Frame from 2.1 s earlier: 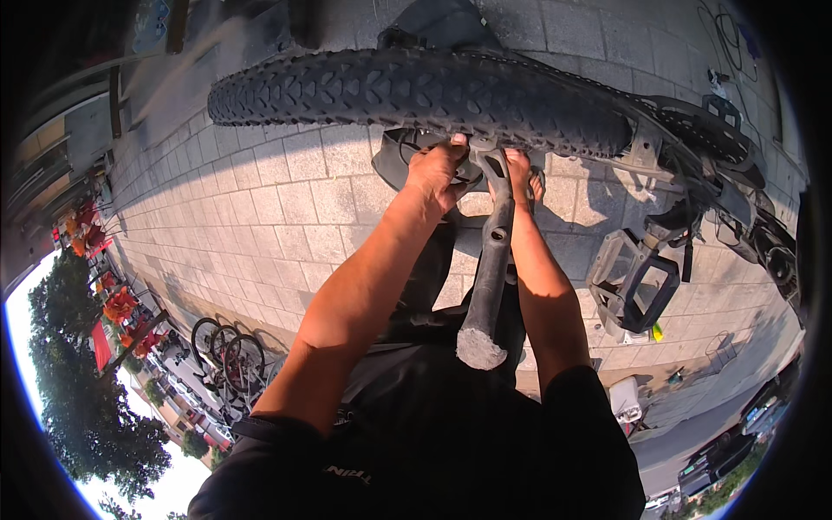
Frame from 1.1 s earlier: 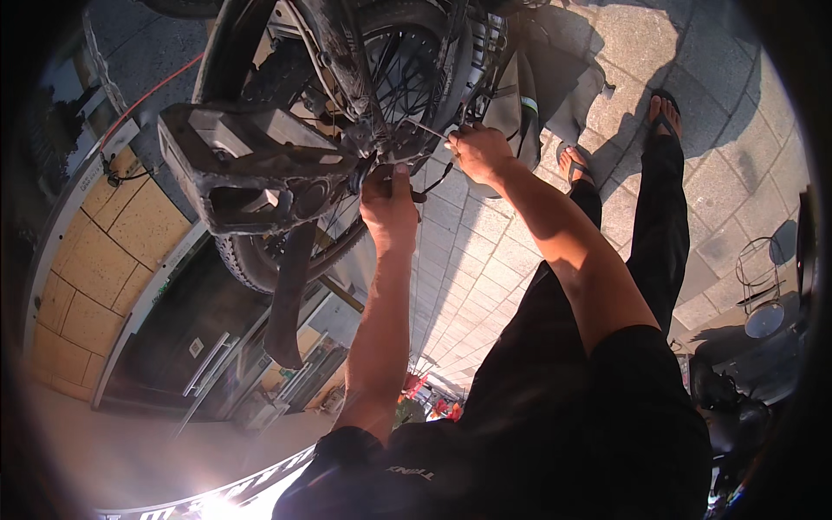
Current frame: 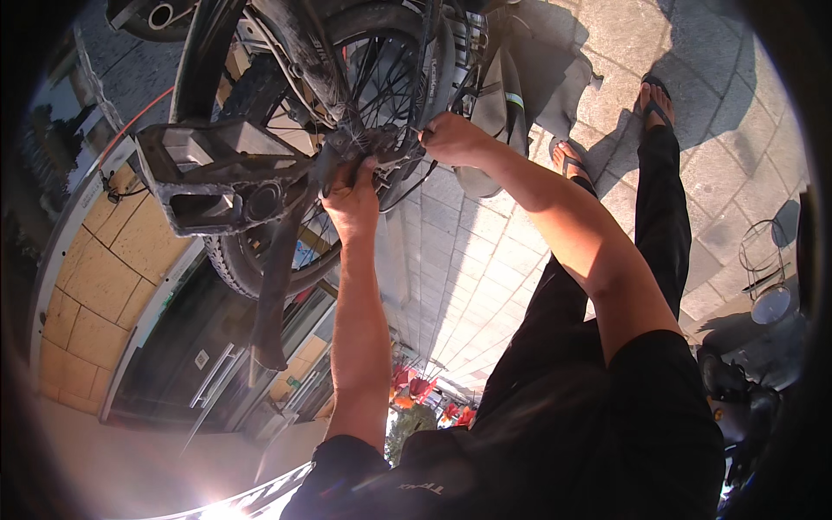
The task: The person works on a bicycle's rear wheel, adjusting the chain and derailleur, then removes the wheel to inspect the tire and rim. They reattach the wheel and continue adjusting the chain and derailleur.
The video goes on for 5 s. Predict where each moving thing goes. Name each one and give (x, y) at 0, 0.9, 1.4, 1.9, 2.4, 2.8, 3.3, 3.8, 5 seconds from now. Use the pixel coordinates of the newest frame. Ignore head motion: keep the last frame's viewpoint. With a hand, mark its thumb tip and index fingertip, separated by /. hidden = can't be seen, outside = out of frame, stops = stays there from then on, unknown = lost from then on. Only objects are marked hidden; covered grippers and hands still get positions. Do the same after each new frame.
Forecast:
right hand: (432, 147)/(433, 149) (406, 130)/(417, 131) (448, 157)/(450, 155) (435, 133)/(445, 139) (434, 135)/(435, 129) (435, 134)/(434, 132) (428, 129)/(431, 129) (394, 120)/(392, 123) (427, 138)/(435, 139)

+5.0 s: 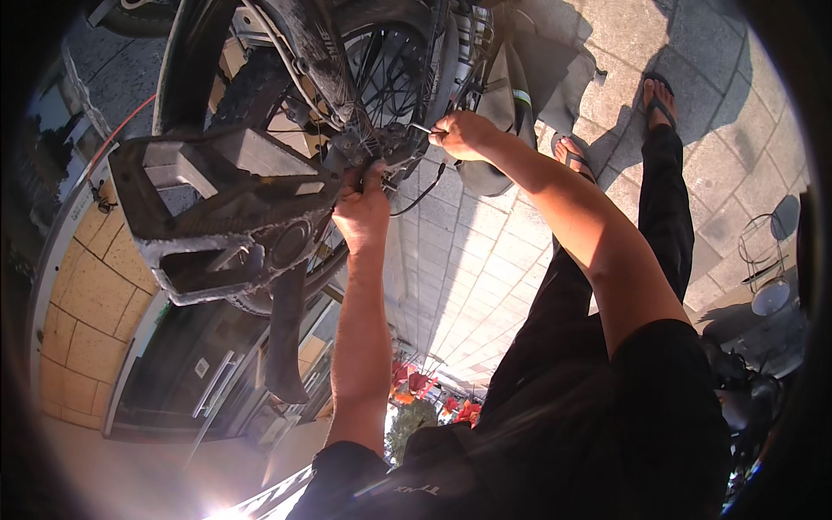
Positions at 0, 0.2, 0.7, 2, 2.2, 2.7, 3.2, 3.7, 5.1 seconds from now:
metal L-shaped hex key: (424, 129) (442, 113) (415, 122) (409, 126) (405, 130) (421, 92) (414, 89) (418, 88) (430, 105)
right hand: (432, 136)/(440, 137) (442, 124)/(443, 126) (429, 134)/(436, 133) (428, 136)/(429, 135) (419, 135)/(429, 135) (425, 73)/(430, 77) (407, 82)/(416, 83) (432, 50)/(434, 51) (474, 66)/(456, 71)

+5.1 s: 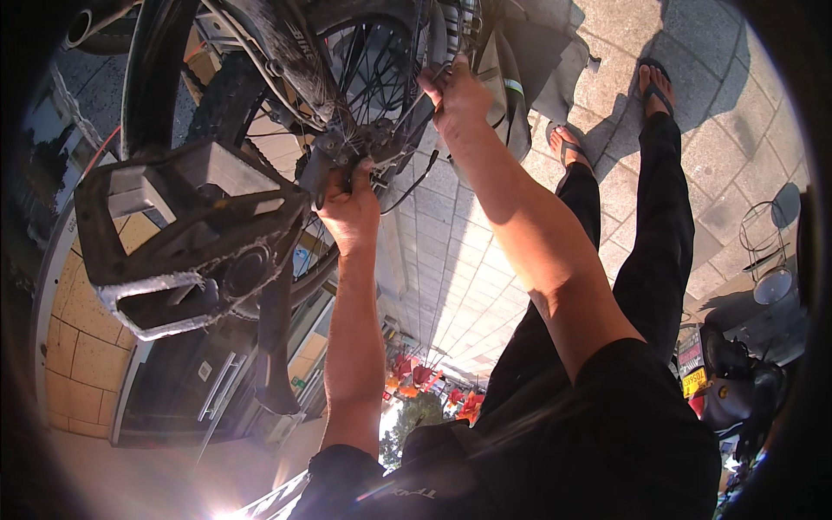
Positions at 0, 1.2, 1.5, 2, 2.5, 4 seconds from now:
metal L-shaped hex key: (419, 100) (416, 102) (419, 98) (424, 95) (423, 96) (710, 191)
left hand: (364, 163)/(352, 152) (364, 163)/(353, 152) (365, 164)/(352, 152) (363, 163)/(353, 158) (362, 163)/(352, 160) (392, 154)/(380, 142)
right hand: (462, 58)/(444, 64) (463, 62)/(444, 69) (447, 57)/(439, 76) (449, 76)/(444, 71) (444, 83)/(443, 78) (723, 203)/(719, 198)

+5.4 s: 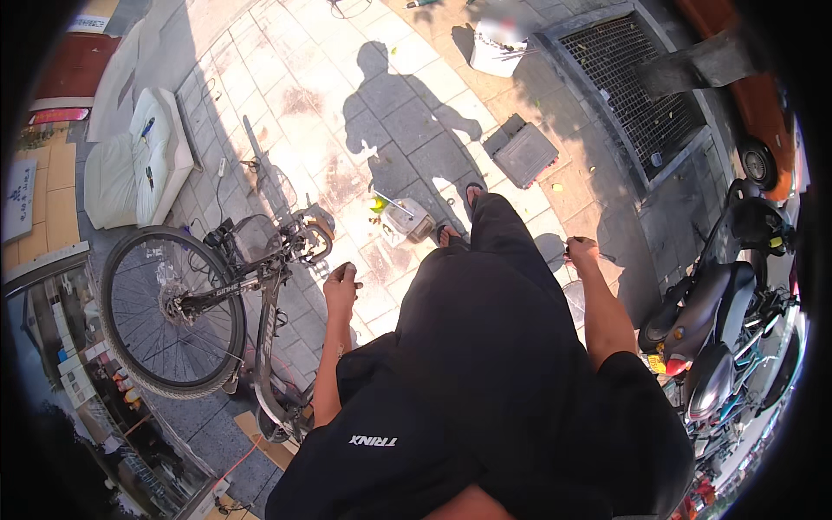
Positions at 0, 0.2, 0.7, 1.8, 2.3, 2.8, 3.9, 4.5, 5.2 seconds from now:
metal L-shaped hex key: (560, 257) (558, 219) (527, 51) (520, 73) hidden hidden hidden hidden hidden
small dark metal axle fastener: (350, 270) (352, 259) hidden hidden (408, 255) (495, 370) (487, 505) outside (348, 511)
left hand: (354, 270)/(354, 269) (354, 254)/(353, 255) (355, 309)/(348, 319) (385, 320)/(383, 338) (407, 247)/(411, 259) (497, 377)/(498, 360) (488, 509)/(487, 501) outside (348, 513)/(348, 508)
right hand: (569, 242)/(567, 242) (565, 206)/(564, 208) (540, 52)/(538, 55) (527, 47)/(530, 55) (483, 93)/(483, 96) (544, 398)/(544, 409) outside outside (360, 500)/(361, 491)

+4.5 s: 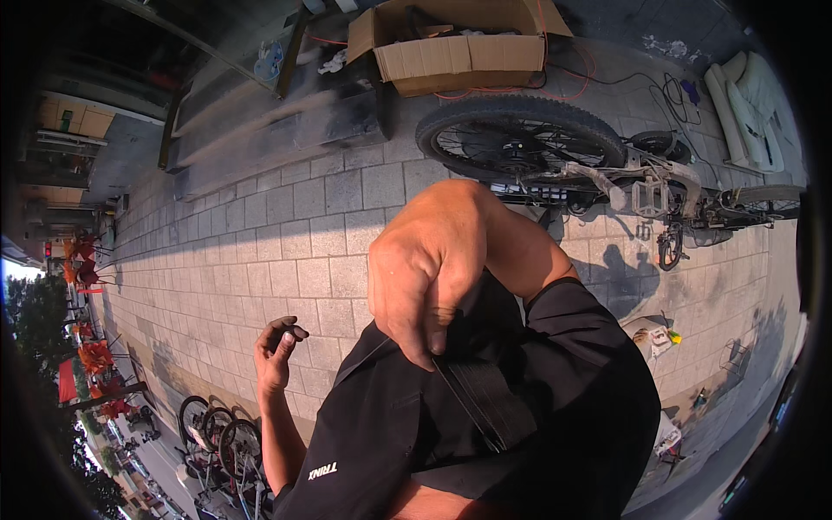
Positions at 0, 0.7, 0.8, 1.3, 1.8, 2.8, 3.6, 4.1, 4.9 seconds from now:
bicycle rear wheel with knobby tire: (520, 140) (520, 140) (520, 140) (520, 140) (520, 140) (555, 134) (546, 136) (551, 129) (556, 128)
small dark metal axle fastener: (295, 333) (410, 69) (420, 63) (451, 70) (487, 78) hidden hidden hidden hidden
left hand: (292, 334)/(295, 318) (410, 69)/(412, 72) (420, 62)/(422, 68) (450, 71)/(451, 75) (486, 77)/(494, 80) (492, 119)/(545, 104) (496, 126)/(530, 119) (485, 123)/(522, 119) (465, 123)/(511, 116)
right hand: (444, 356)/(432, 371) (488, 146)/(495, 154) (494, 133)/(508, 149) (519, 180)/(516, 185) (547, 198)/(541, 196) (531, 192)/(532, 193) (545, 185)/(549, 192) (552, 173)/(547, 185) (498, 165)/(498, 169)

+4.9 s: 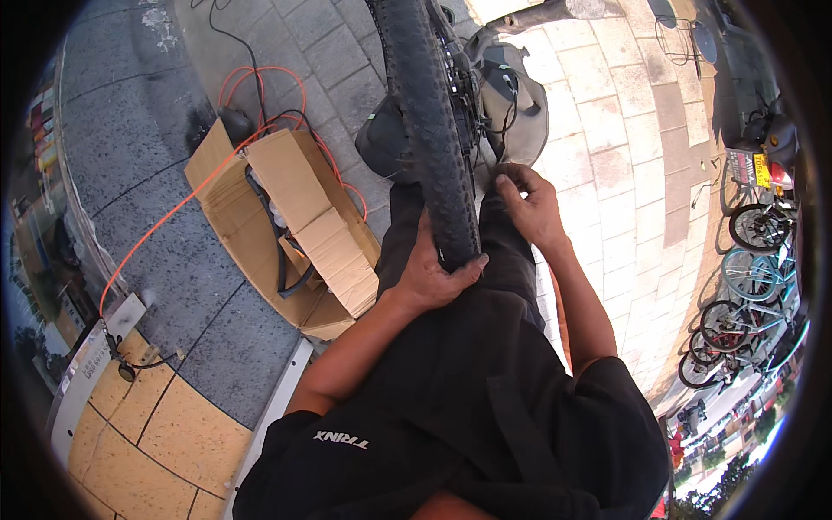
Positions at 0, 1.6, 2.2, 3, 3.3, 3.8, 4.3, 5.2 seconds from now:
bicycle rear wheel with knobby tire: (433, 123) (451, 152) (445, 140) (445, 140) (445, 140) (425, 123) (428, 127) (452, 130)
small dark metal axle fastener: hidden (398, 174) (380, 128) (403, 130) (412, 131) (430, 131) (427, 130) (420, 132)
left hand: (483, 259)/(446, 198) (397, 180)/(396, 173) (384, 134)/(388, 130) (386, 140)/(394, 135) (414, 133)/(409, 131) (430, 134)/(432, 132) (428, 133)/(427, 131) (422, 133)/(421, 131)
right hand: (504, 180)/(501, 173) (467, 274)/(494, 236) (509, 151)/(510, 137) (489, 139)/(485, 126) (513, 137)/(514, 121) (529, 242)/(535, 200) (469, 210)/(495, 186) (448, 222)/(493, 183)

